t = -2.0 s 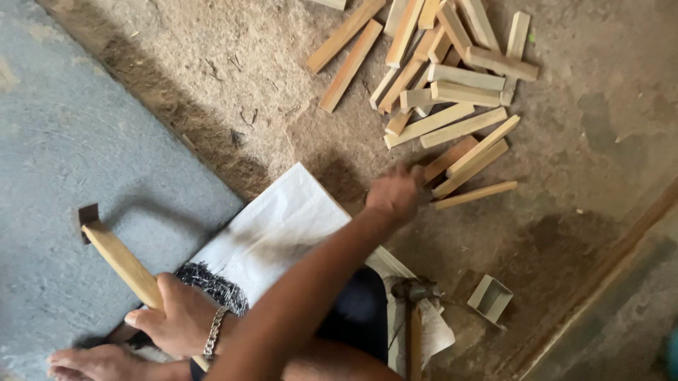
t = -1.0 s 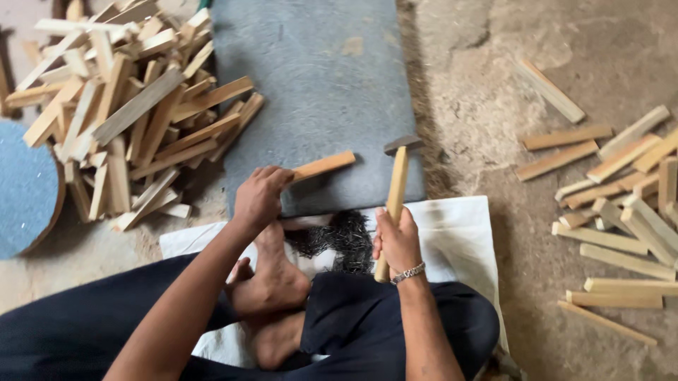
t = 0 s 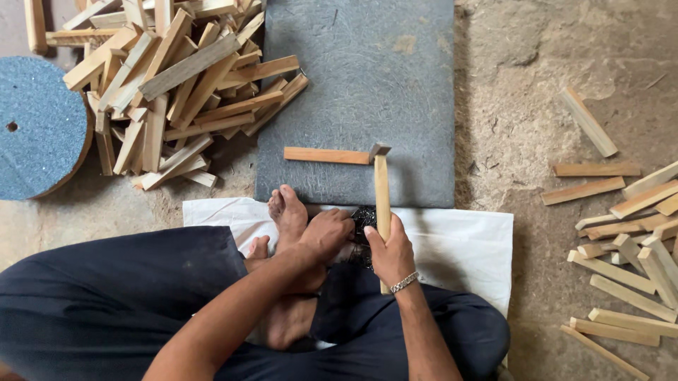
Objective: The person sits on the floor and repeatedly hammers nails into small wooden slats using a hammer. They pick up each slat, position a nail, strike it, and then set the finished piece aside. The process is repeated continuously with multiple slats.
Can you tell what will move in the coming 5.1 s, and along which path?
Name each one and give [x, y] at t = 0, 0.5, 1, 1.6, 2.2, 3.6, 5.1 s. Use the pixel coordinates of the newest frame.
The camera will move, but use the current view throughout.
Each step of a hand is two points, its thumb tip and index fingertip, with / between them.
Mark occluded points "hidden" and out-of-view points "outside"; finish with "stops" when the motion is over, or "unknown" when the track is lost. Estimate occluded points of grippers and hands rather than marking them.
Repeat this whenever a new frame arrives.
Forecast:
wooden-handled hammer: [382, 201] [393, 203] [393, 202] [393, 202] [393, 198] [386, 196] [401, 192]
left hand: [350, 237]/[347, 233] [354, 237]/[347, 233] [359, 206]/[359, 192] [358, 159]/[367, 150] [362, 161]/[370, 151] [361, 162]/[357, 120] [353, 222]/[349, 211]
right hand: [369, 223]/[383, 209] [374, 229]/[386, 219] [376, 228]/[387, 221] [377, 227]/[388, 219] [377, 224]/[387, 216] [376, 224]/[392, 209] [385, 215]/[401, 210]

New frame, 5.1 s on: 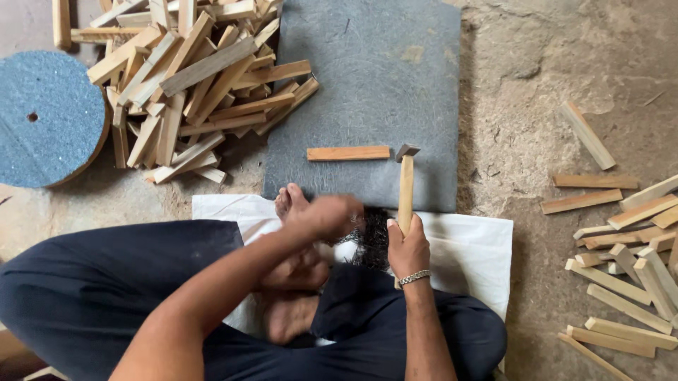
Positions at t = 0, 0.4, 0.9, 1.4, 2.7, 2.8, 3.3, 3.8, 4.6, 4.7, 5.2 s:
wooden-handled hammer: [406, 198] [399, 199] [401, 198] [404, 199] [405, 198] [408, 191] [432, 182] [438, 187] [428, 215] [432, 220] [413, 218]
reddish wooden slat: [349, 153] [349, 153] [349, 153] [349, 153] [349, 153] [333, 154] [326, 151] [324, 153] [339, 166] [324, 151] hidden
left hand: [358, 226]/[355, 215] [354, 241]/[354, 237] [359, 203]/[350, 204] [370, 183]/[377, 172] [377, 162]/[386, 148] [379, 162]/[382, 138] [381, 162]/[375, 124] [378, 162]/[370, 122] [334, 167]/[350, 159] [308, 159]/[333, 149] [415, 150]/[427, 147]
right hand: [389, 219]/[405, 215] [386, 223]/[399, 218] [387, 221]/[399, 220] [389, 222]/[400, 220] [390, 220]/[401, 220] [393, 219]/[402, 217] [403, 222]/[415, 208] [405, 220]/[425, 210] [414, 225]/[412, 232] [417, 229]/[416, 235] [393, 227]/[395, 229]

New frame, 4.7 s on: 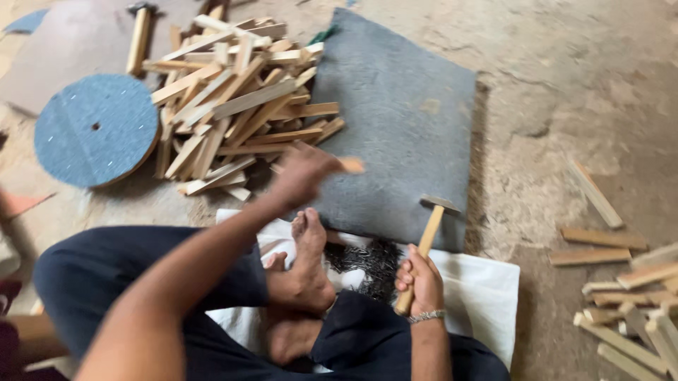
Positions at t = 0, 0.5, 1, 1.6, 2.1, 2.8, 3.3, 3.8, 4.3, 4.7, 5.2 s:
wooden-handled hammer: [427, 239] [409, 236] [405, 227] [419, 242] [431, 246] [398, 235] [395, 241] [393, 233] [403, 238] [403, 236] [397, 226]
reddish wooden slat: [328, 165] hidden hidden hidden [198, 81] stops
pale and orange wooden slat: [590, 256] [590, 256] [592, 249] [512, 206] [360, 195] [334, 184] stops
left hand: [314, 176]/[337, 168] [412, 172]/[423, 170] [557, 269]/[565, 242] [456, 211]/[466, 215] [320, 197]/[332, 188] [361, 271]/[358, 267] [356, 251]/[353, 249] [352, 234]/[353, 225] [366, 187]/[373, 181] [364, 189]/[373, 183] [373, 191]/[378, 179]
right hand: [412, 247]/[411, 253] [389, 243]/[391, 246] [386, 245]/[384, 245] [408, 246]/[403, 249] [404, 257]/[414, 259] [376, 255]/[388, 252] [375, 263]/[391, 255] [373, 255]/[386, 252] [382, 259]/[392, 254] [382, 258]/[392, 254] [379, 253]/[390, 249]

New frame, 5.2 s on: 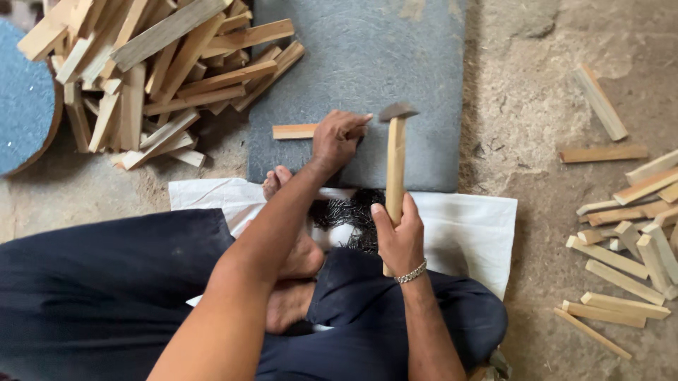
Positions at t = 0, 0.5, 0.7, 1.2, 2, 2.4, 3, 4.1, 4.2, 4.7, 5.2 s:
wooden-handled hammer: [395, 173] [396, 161] [382, 171] [385, 170] [407, 178] [407, 182] [404, 180] [387, 176] [384, 178] [400, 183] [403, 181]
pale and orange wooden slat: [311, 131] [304, 127] [303, 131] [302, 128] [319, 127] [342, 120] [330, 127] [317, 135] stops
left hand: [364, 128]/[370, 113] [366, 129]/[357, 87] [364, 129]/[355, 86] [360, 126]/[353, 84] [350, 123]/[345, 110] [331, 107]/[316, 100] [329, 129]/[329, 120] [343, 218]/[341, 215] [347, 215]/[343, 212] [352, 166]/[355, 154] [358, 123]/[365, 116]
right hand: [376, 205]/[388, 198] [375, 202]/[394, 184] [368, 197]/[392, 185] [369, 199]/[387, 191] [388, 193]/[390, 199] [389, 196]/[389, 200] [381, 200]/[391, 206] [370, 202]/[386, 197] [369, 203]/[382, 200] [380, 208]/[389, 202] [383, 207]/[392, 202]

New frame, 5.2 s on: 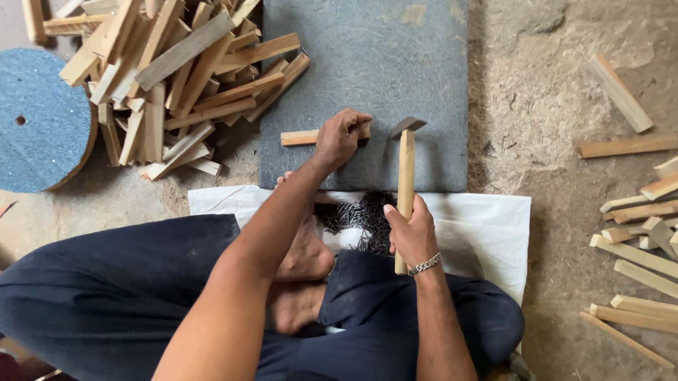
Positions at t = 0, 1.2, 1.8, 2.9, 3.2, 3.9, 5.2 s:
wooden-handled hammer: [406, 180] [380, 168] [400, 156] [411, 198] [401, 191] [386, 176] [402, 188]
pale and orange wooden slat: [316, 137] [306, 131] [304, 127] [302, 103] hidden hidden [159, 51]
tan wooden slat: [627, 146] [627, 146] [627, 146] [627, 146] [627, 146] outside [314, 151]
left hand: [362, 126]/[368, 118] [367, 131]/[356, 89] [364, 131]/[350, 85] [271, 125]/[286, 101] [271, 58]/[257, 13] [608, 159]/[623, 142] [331, 173]/[337, 164]
right hand: [386, 206]/[396, 201] [369, 196]/[386, 184] [381, 196]/[396, 189] [393, 216]/[378, 203] [365, 221]/[363, 202] [363, 228]/[361, 213] [377, 222]/[397, 203]

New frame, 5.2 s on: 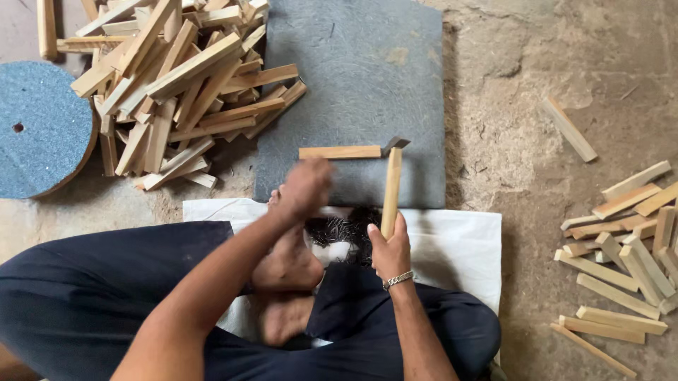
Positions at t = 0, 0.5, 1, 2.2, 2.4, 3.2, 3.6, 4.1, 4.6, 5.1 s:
wooden-handled hammer: [392, 196] [388, 195] [388, 197] [394, 190] [394, 191] [394, 191] [396, 190] [396, 188] [397, 187] [421, 195]
left hand: [328, 182]/[334, 174] [349, 231]/[346, 228] [352, 235]/[351, 232] [345, 208]/[349, 202] [338, 197]/[338, 193] [319, 181]/[320, 178] [356, 157]/[358, 152] [355, 146]/[364, 140] [361, 145]/[365, 136] [382, 171]/[383, 164]
right hand: [370, 226]/[388, 210] [369, 225]/[386, 210] [370, 227]/[390, 207] [372, 222]/[386, 208] [372, 221]/[386, 207] [373, 223]/[385, 211] [376, 220]/[388, 208] [376, 218]/[390, 206] [376, 218]/[386, 207] [433, 210]/[414, 203]

